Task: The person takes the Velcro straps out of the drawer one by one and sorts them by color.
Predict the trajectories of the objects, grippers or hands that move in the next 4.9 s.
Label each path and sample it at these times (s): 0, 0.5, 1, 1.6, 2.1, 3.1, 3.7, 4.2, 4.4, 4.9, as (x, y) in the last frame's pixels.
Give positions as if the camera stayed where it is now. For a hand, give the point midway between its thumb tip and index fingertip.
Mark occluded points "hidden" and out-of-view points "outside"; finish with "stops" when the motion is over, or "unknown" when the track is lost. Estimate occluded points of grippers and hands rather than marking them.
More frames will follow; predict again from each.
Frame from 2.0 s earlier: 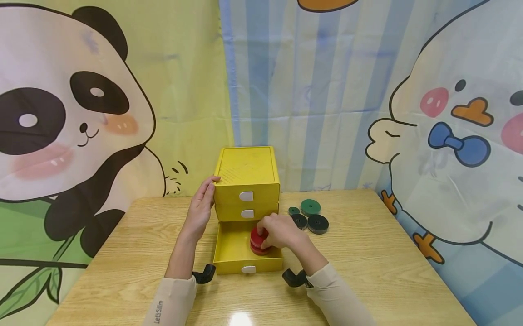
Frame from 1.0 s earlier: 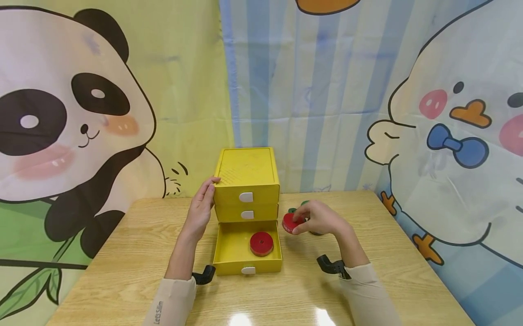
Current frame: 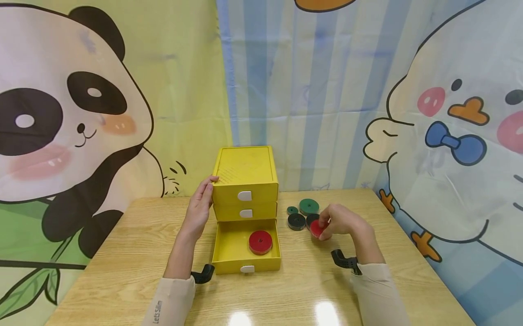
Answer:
red Velcro strap roll: (320, 229) (324, 241) stops
right hand: (320, 236) (324, 245) (325, 246) (326, 243) (322, 237) (278, 224) (264, 235) (256, 243) stops

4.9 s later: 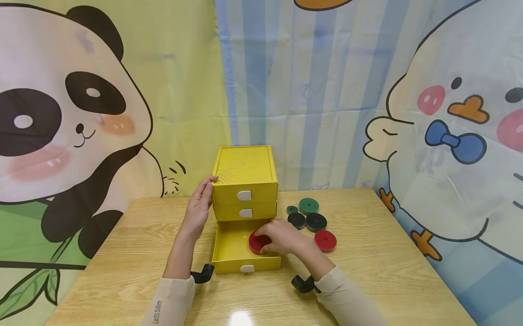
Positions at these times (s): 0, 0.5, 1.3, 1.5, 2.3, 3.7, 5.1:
red Velcro strap roll: (260, 242) (260, 242) (263, 234) (272, 230) (295, 224) (300, 238) (302, 239)
right hand: (255, 246) (258, 250) (263, 243) (271, 238) (294, 232) (300, 243) (300, 240)

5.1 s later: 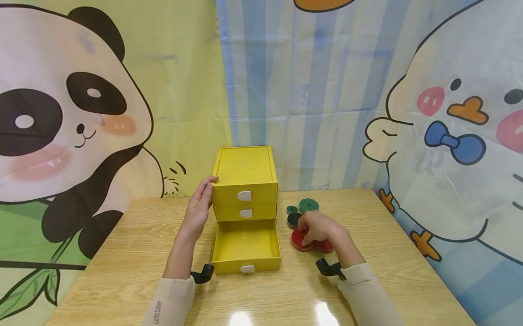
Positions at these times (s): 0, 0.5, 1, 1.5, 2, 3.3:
yellow drawer with white handle: (247, 248) (247, 248) (247, 248) (247, 248) (247, 248) (246, 234)
right hand: (300, 240) (286, 233) (270, 229) (251, 249) (245, 276) (249, 252)

